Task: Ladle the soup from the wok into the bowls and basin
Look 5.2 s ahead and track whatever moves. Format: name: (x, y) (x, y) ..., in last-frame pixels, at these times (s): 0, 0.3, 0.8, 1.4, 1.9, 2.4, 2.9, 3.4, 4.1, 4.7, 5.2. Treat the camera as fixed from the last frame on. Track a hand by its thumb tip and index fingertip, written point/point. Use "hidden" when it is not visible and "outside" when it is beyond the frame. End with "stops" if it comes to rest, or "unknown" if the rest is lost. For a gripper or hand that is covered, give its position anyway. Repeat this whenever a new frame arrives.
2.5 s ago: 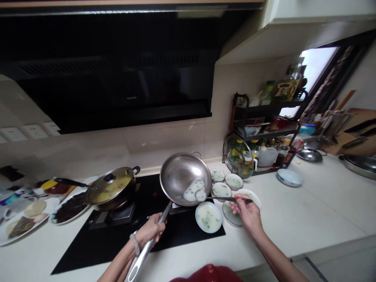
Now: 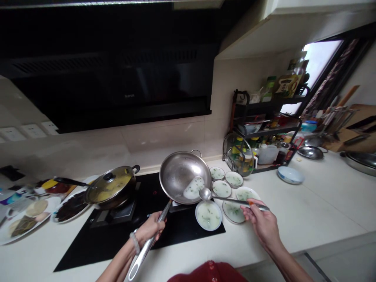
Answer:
metal ladle: (230, 201) (215, 191) (215, 191) (216, 192) (219, 193) (230, 203) (233, 210) (234, 212) (214, 193) stops
right hand: (249, 202)/(249, 200) (224, 192)/(222, 189) (223, 189)/(222, 189) (226, 190)/(226, 190) (230, 191)/(231, 191) (245, 203)/(246, 201) (252, 213)/(249, 209) (252, 216)/(248, 212) (222, 192)/(221, 191) (224, 191)/(224, 190) (225, 191)/(227, 190)

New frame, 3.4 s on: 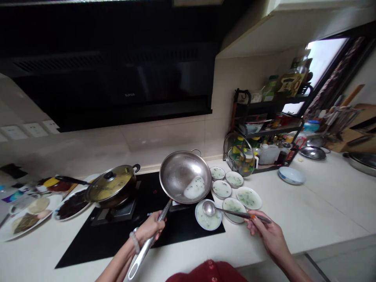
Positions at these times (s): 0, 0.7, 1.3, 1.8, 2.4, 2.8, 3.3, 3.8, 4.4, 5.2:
metal ladle: (234, 212) (214, 193) (214, 192) (215, 193) (225, 200) (233, 211) (232, 219) (217, 191) (215, 187) (213, 191)
right hand: (252, 217)/(248, 213) (222, 193)/(221, 191) (224, 191)/(224, 190) (226, 191)/(227, 190) (239, 199)/(240, 197) (252, 212)/(250, 210) (248, 232)/(243, 225) (229, 193)/(228, 190) (224, 184)/(223, 184) (220, 190)/(220, 189)

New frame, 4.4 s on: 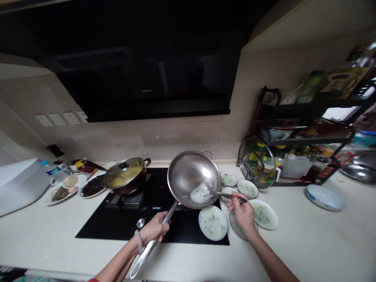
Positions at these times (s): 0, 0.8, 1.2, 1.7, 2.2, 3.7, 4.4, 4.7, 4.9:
metal ladle: (223, 195) (220, 199) (220, 200) (222, 201) (227, 208) (219, 206) (219, 201) (221, 202) (222, 202)
right hand: (234, 194)/(233, 193) (229, 199)/(228, 198) (232, 199)/(235, 200) (236, 203)/(239, 202) (244, 210)/(247, 210) (232, 211)/(231, 207) (229, 201)/(229, 201) (233, 203)/(233, 201) (233, 203)/(234, 201)

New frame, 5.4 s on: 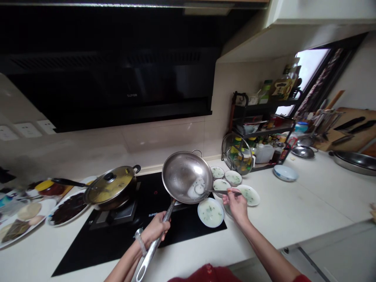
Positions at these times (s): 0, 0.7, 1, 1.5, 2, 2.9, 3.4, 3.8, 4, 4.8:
metal ladle: (218, 192) (219, 192) (220, 193) (229, 198) (231, 214) (190, 196) (207, 192) (200, 195) (210, 187) (216, 188)
right hand: (228, 189)/(230, 189) (230, 190)/(231, 190) (231, 190)/(232, 190) (243, 196)/(244, 196) (244, 220)/(239, 215) (199, 202)/(195, 198) (213, 197)/(208, 192) (207, 201)/(203, 197) (217, 193)/(213, 189) (225, 187)/(224, 187)

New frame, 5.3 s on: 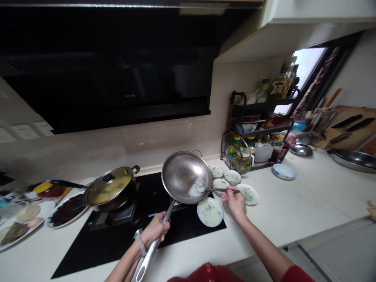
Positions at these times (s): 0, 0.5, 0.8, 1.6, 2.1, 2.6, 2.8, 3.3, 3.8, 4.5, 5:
metal ladle: (217, 190) (219, 191) (220, 192) (234, 213) (237, 212) (217, 193) (212, 191) (215, 193) (216, 193) (234, 204) (233, 217)
right hand: (228, 187)/(228, 187) (230, 189)/(231, 189) (232, 188)/(232, 189) (249, 217)/(246, 213) (254, 217)/(250, 213) (227, 194)/(224, 192) (219, 194)/(217, 192) (225, 190)/(224, 190) (227, 189)/(228, 190) (252, 204)/(250, 202) (247, 228)/(240, 219)

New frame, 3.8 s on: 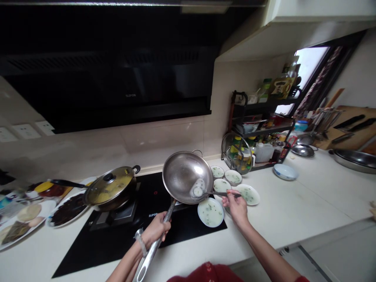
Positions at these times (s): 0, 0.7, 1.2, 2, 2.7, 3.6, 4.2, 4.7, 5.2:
metal ladle: (217, 193) (235, 204) (234, 218) (216, 185) (215, 189) (221, 193) (234, 211) (236, 207) (215, 187)
right hand: (228, 190)/(229, 191) (253, 205)/(251, 203) (248, 229)/(241, 220) (223, 189)/(220, 186) (225, 186)/(226, 186) (235, 190)/(236, 190) (247, 211)/(244, 210) (254, 207)/(251, 205) (221, 193)/(218, 190)

